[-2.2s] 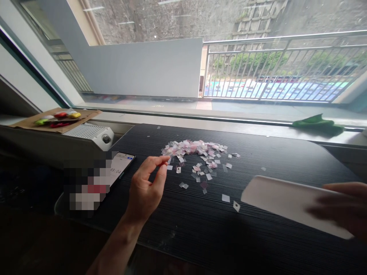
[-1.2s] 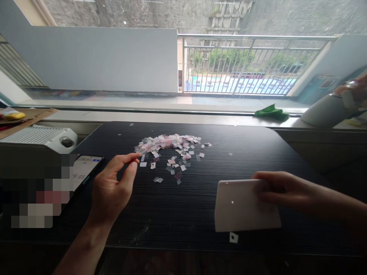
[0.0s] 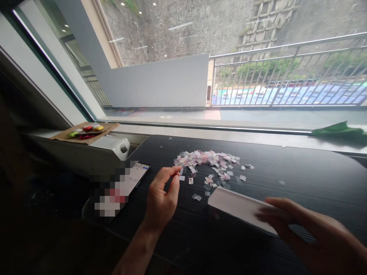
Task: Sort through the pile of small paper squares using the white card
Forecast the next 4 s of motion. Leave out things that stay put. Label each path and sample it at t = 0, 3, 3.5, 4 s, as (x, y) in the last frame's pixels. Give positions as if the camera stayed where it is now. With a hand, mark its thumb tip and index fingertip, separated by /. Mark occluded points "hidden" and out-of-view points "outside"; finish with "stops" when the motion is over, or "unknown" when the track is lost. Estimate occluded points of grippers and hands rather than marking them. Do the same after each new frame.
white card: (244, 210) (222, 240) (243, 215) (262, 192)
right hand: (266, 214)/(259, 206) (233, 232)/(229, 234) unknown

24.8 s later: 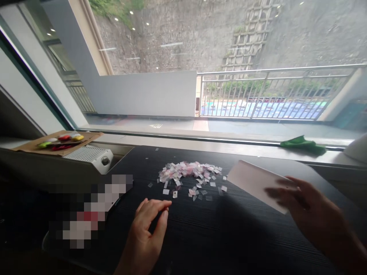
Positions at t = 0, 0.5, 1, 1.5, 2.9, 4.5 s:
white card: (261, 185) (238, 176) (249, 199) (233, 198) (207, 218) hidden
right hand: (276, 191)/(274, 183) (250, 179)/(246, 174) (265, 195)/(260, 191) (244, 198)/(241, 190) (220, 214)/(217, 208) unknown

